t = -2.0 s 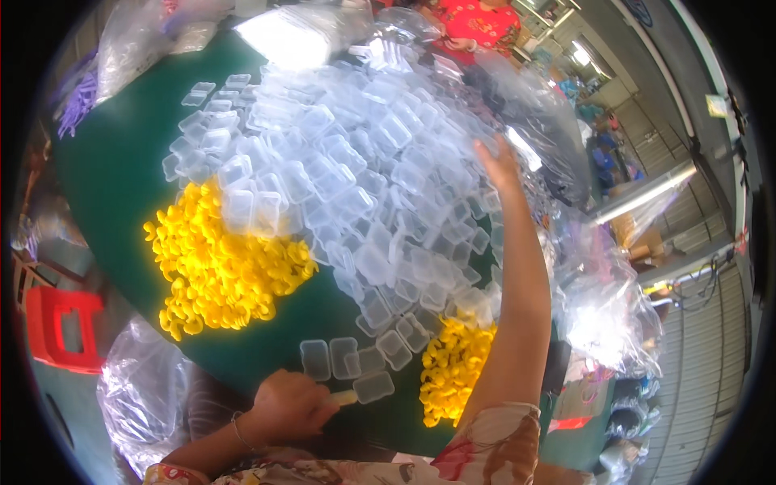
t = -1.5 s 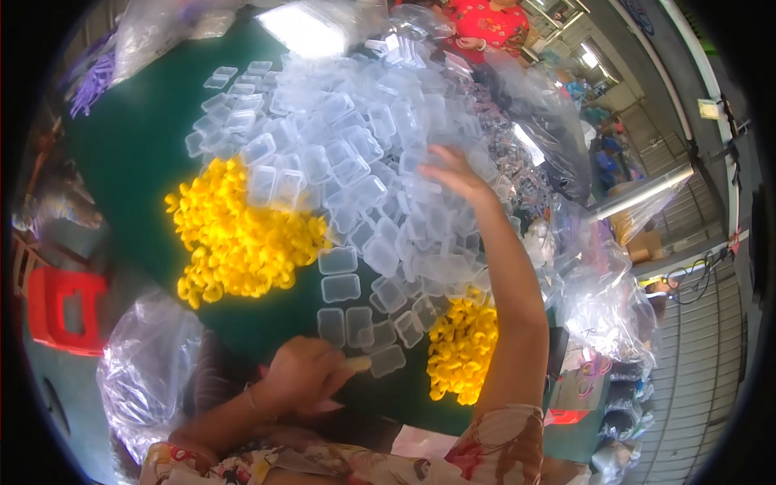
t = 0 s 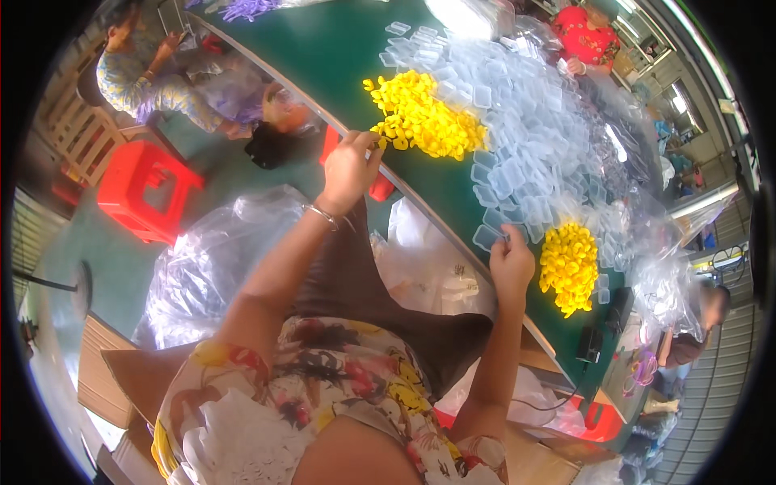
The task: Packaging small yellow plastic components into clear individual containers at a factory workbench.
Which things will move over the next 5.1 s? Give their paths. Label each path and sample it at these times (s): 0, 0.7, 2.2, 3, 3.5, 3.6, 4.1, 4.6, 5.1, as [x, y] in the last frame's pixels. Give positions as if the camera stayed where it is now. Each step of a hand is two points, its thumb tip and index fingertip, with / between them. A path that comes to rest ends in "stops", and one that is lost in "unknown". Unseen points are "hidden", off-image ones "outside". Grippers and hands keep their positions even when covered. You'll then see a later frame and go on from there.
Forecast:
clear hinged plastic case: [491, 230] [488, 245] [488, 248] [496, 248] [491, 250] [492, 249] [491, 262] hidden hidden
clear hinged plastic case: hidden hidden hidden hidden hidden hidden hidden [490, 203] [484, 241]
left hand: [382, 153]/[380, 143] [399, 153]/[395, 147] [456, 191]/[457, 187] [485, 260]/[491, 247] [473, 267]/[489, 248] [475, 267]/[494, 242] [486, 264]/[481, 250] [460, 243]/[459, 232] [470, 204]/[466, 200]
right hand: [500, 243]/[501, 232] [497, 257]/[498, 246] [540, 288]/[548, 286] [503, 267]/[500, 258] [501, 248]/[505, 234] [500, 248]/[509, 234] [487, 266]/[497, 254] [499, 214]/[502, 205] [503, 256]/[503, 249]

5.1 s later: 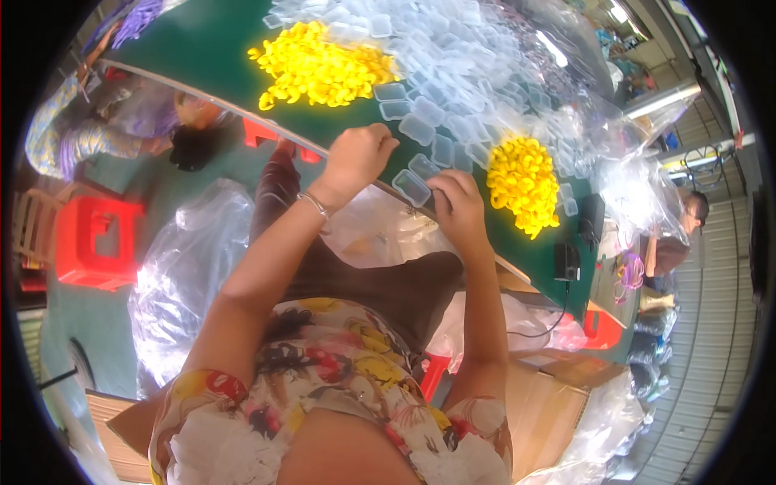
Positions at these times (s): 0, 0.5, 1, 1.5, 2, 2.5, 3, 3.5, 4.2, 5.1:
clear hinged plastic case: [417, 178] [418, 179] [424, 179] [427, 180] [433, 186] [430, 195] [423, 202] hidden hidden hidden
clear hinged plastic case: hidden hidden hidden hidden hidden [469, 157] [469, 157] [444, 166] [438, 175] [438, 175]
curved yellow plastic piece: [385, 145] [384, 152] [408, 179] [412, 188] [414, 188] [414, 187] hidden hidden hidden hidden
left hand: [392, 142]/[387, 139] [379, 147]/[379, 141] [406, 182]/[407, 173] [405, 197]/[410, 176] [406, 200]/[417, 175] [414, 201]/[424, 177] [418, 214]/[411, 198] [366, 134]/[369, 124] [371, 120]/[372, 114] [420, 169]/[429, 165]
right hand: [443, 189]/[440, 182] [498, 203]/[505, 198] [423, 193]/[427, 189] [438, 183]/[446, 170] [445, 189]/[452, 178] [430, 211]/[438, 186] [437, 199]/[438, 186] [446, 183]/[451, 178] [489, 191]/[492, 186] [490, 183]/[490, 176]

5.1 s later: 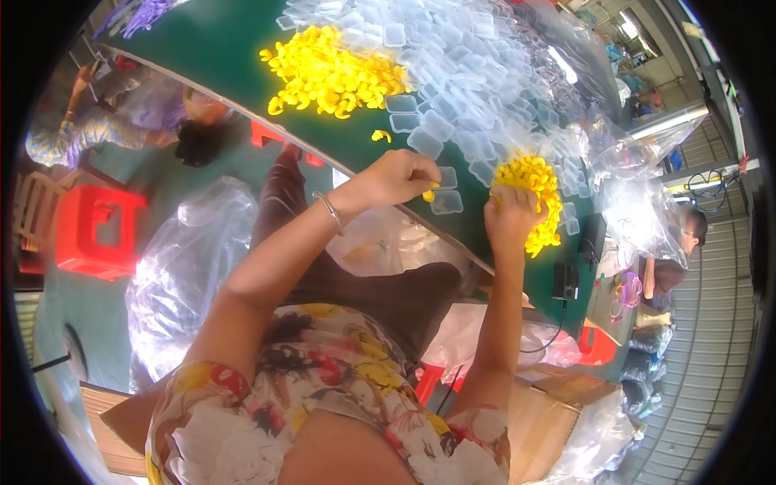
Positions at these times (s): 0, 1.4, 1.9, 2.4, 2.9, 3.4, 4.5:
clear hinged plastic case: [446, 190] [443, 191] [430, 205] hidden hidden hidden hidden
clear hinged plastic case: [430, 136] [430, 136] [430, 136] [438, 137] [440, 187] stops
curved yellow plastic piece: [381, 136] [381, 136] [381, 136] [381, 136] [391, 146] [408, 168] [430, 200]
left hand: [427, 183]/[436, 180] [431, 214]/[439, 189] [428, 206]/[425, 194] [397, 201]/[399, 187] [387, 143]/[388, 140] [401, 170]/[405, 160] [424, 211]/[434, 184]
right hand: [495, 200]/[496, 194] [454, 188]/[458, 170] [438, 205]/[441, 195] [426, 157]/[449, 113] [437, 196]/[444, 175] [494, 214]/[502, 214] [459, 193]/[463, 178]

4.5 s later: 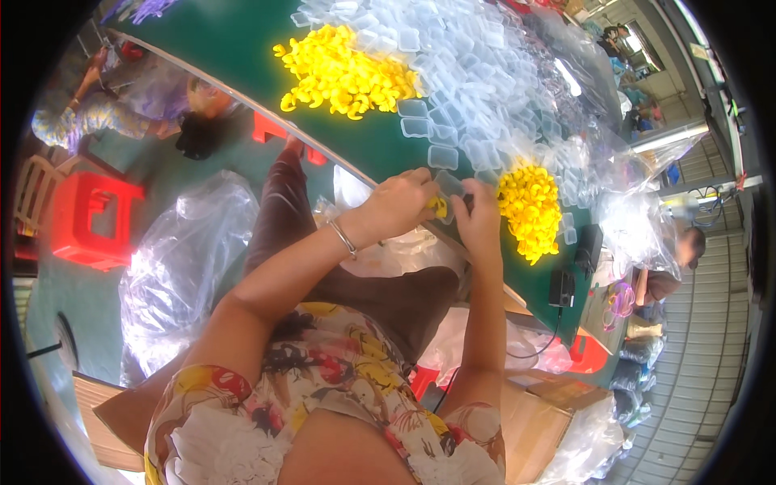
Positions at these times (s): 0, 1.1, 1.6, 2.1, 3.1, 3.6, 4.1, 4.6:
clear hinged plastic case: [444, 145] [441, 180] [443, 192] [443, 192] [449, 193] [442, 196] [445, 212] hidden
curved yellow plastic piece: hidden hidden [392, 150] [385, 156] [448, 204] [435, 209] hidden hidden
left hand: [428, 214]/[440, 188] [355, 118]/[360, 109] [387, 148]/[391, 141] [382, 156]/[385, 144] [443, 217]/[447, 194] [430, 223]/[440, 192] [438, 215]/[434, 202] [407, 224]/[405, 215]
right hand: [463, 197]/[468, 183] [441, 203]/[443, 195] [480, 211]/[484, 203] [494, 207]/[500, 198] [459, 205]/[462, 195] [449, 192]/[453, 177] [444, 218]/[449, 203] [483, 174]/[485, 163]

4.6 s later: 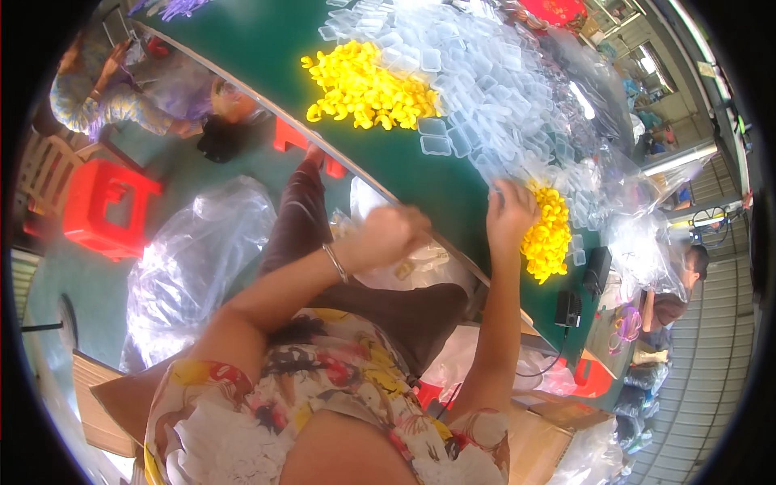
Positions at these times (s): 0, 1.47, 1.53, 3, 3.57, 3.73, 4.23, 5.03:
clear hinged plastic case: [497, 182] [461, 221] [461, 221] [461, 221] [465, 222] [465, 224] [463, 226] hidden
curved yellow plastic piece: hidden [431, 175] [438, 180] [407, 181] [456, 229] [457, 233] [452, 226] hidden
left hand: [420, 238]/[418, 229] [427, 165]/[434, 167] [432, 166]/[438, 169] [398, 174]/[401, 168] [451, 228]/[452, 223] [452, 235]/[454, 223] [451, 242]/[467, 205] [423, 253]/[416, 246]
right hand: [494, 193]/[497, 182] [518, 213]/[521, 209] [520, 212]/[523, 209] [467, 216]/[468, 211] [462, 238]/[467, 230] [473, 236]/[476, 225] [469, 228]/[480, 213] [489, 212]/[499, 203]

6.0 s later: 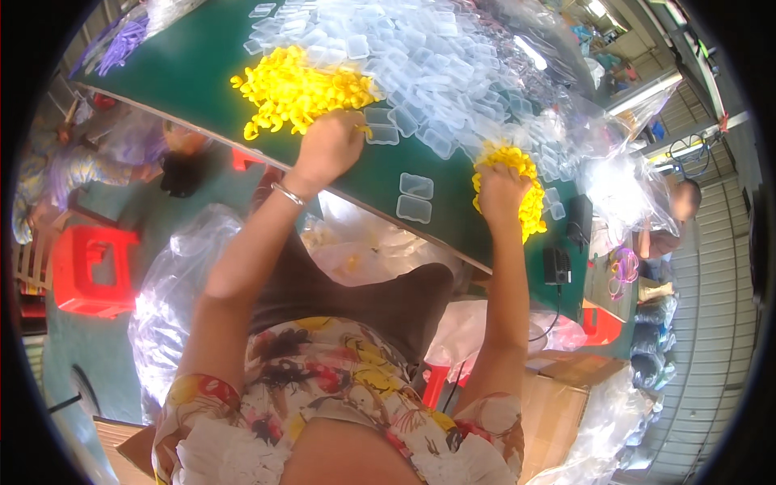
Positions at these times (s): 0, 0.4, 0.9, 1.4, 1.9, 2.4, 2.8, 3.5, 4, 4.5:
clear hinged plastic case: [415, 198] [415, 198] [415, 198] [422, 198] [423, 207] [379, 239] hidden hidden hidden hidden
curved yellow plastic piece: [365, 130] [412, 198] [417, 204] [421, 210] hidden hidden hidden hidden hidden hidden
curved yellow plastic piece: hidden hidden [476, 174] [435, 212] hidden hidden hidden hidden hidden hidden
translucent plastic bag of packed cases: [370, 249] [370, 249] [370, 249] [370, 249] [370, 249] [370, 249] [367, 274] [347, 289] [359, 255] [366, 254]
left hand: [357, 132]/[360, 124] [407, 201]/[410, 192] [413, 209]/[413, 200] [418, 222]/[419, 200] [416, 211]/[416, 190] [366, 240]/[369, 233] [350, 264]/[344, 258] [320, 252]/[324, 250] [325, 235]/[316, 233] [337, 237]/[336, 239]
right hand: [488, 177]/[482, 169] [487, 181]/[482, 180] [477, 179]/[474, 173] [437, 199]/[441, 188] [427, 213]/[429, 195] [387, 252]/[388, 235] [375, 289]/[377, 279] [376, 259]/[375, 253] [406, 259]/[400, 253] [393, 260]/[394, 254]

